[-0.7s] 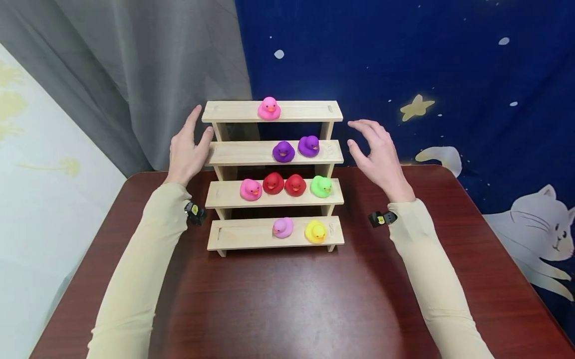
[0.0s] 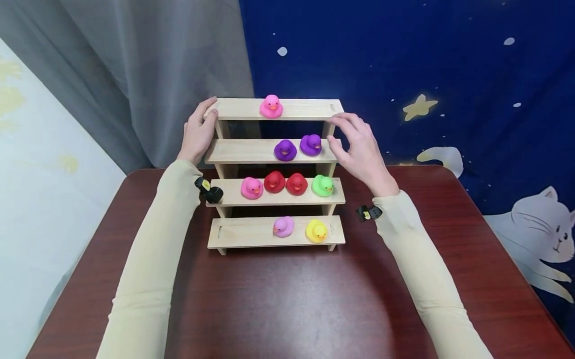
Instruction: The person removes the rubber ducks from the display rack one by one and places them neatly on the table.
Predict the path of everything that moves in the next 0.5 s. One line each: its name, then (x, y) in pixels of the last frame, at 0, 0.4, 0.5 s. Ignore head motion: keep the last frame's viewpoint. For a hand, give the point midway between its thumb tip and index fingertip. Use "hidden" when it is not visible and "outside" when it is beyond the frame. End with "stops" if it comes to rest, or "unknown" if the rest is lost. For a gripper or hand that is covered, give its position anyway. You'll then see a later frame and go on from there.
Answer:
right hand: (322, 129) (299, 115) (294, 112)

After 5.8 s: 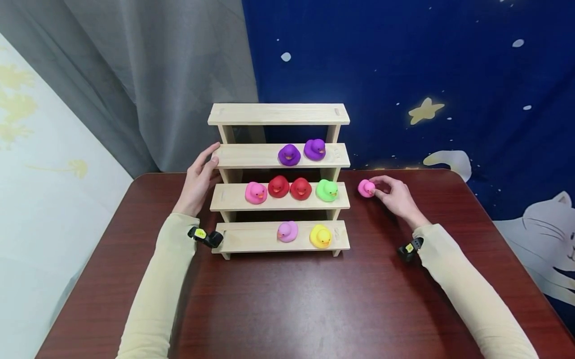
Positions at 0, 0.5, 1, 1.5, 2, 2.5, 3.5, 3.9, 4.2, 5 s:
purple rubber duck: (314, 150) (314, 150) (314, 150) (314, 150) (314, 150) (314, 150) (314, 152) (323, 153) (328, 154) (359, 160)
right hand: (367, 186) (369, 192) (371, 191) (373, 177) (360, 152) (333, 138) (313, 146) (320, 147) (326, 147) (358, 154)

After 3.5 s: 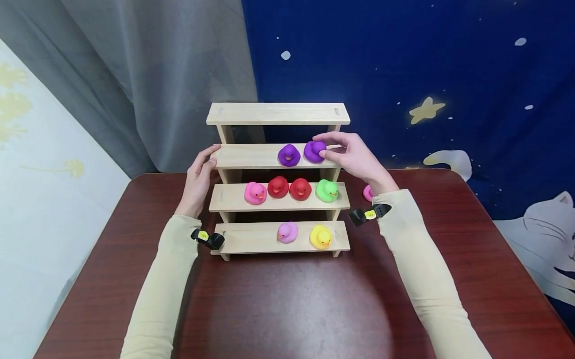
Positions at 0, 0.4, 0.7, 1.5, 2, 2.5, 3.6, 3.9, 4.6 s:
purple rubber duck: (314, 152) (323, 153) (328, 154) (360, 160) (366, 175) (359, 191) (355, 207) stops
right hand: (314, 146) (320, 147) (327, 147) (359, 154) (366, 169) (357, 187) (357, 200) (361, 194) (364, 176)

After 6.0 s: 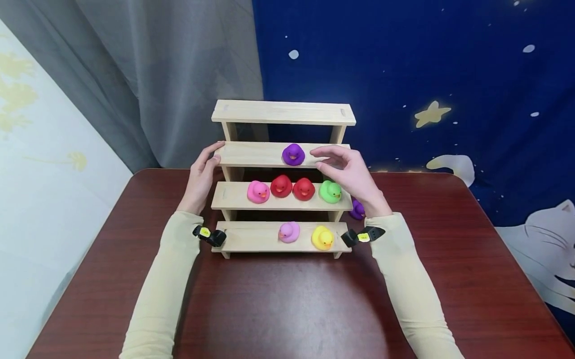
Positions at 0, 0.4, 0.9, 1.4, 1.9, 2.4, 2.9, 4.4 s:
purple rubber duck: (293, 155) (293, 155) (292, 156) (302, 157) (322, 158) (342, 161) (357, 166) (380, 202)
right hand: (310, 158) (298, 149) (286, 150) (299, 152) (322, 153) (343, 156) (360, 162) (380, 200)

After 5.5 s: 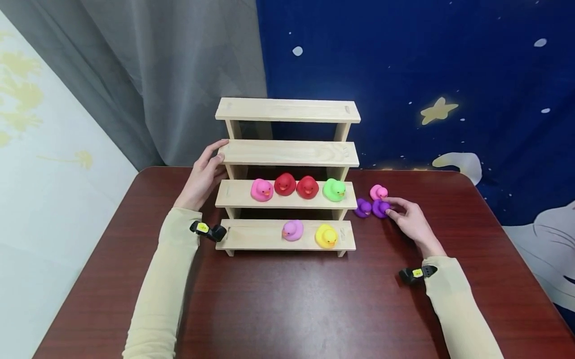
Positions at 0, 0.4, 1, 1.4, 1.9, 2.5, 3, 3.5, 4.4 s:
green rubber duck: (334, 189) (334, 189) (334, 189) (334, 189) (334, 189) (334, 190) (340, 190) (361, 189) (398, 198)
left hand: (221, 146) (216, 147) (214, 171) (220, 182) (220, 187) stops
right hand: (380, 205) (381, 203) (381, 191) (364, 187) (343, 186) (331, 189) (337, 189) (359, 188) (396, 197)

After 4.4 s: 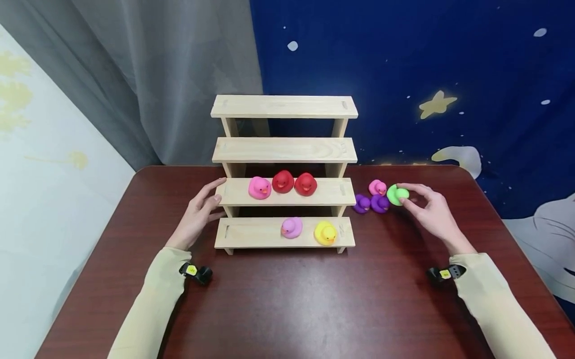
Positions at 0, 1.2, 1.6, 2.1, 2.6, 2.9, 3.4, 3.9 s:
right hand: (395, 193) (396, 195) (396, 185) (367, 183) (333, 188) (320, 183) (303, 182) (306, 185)

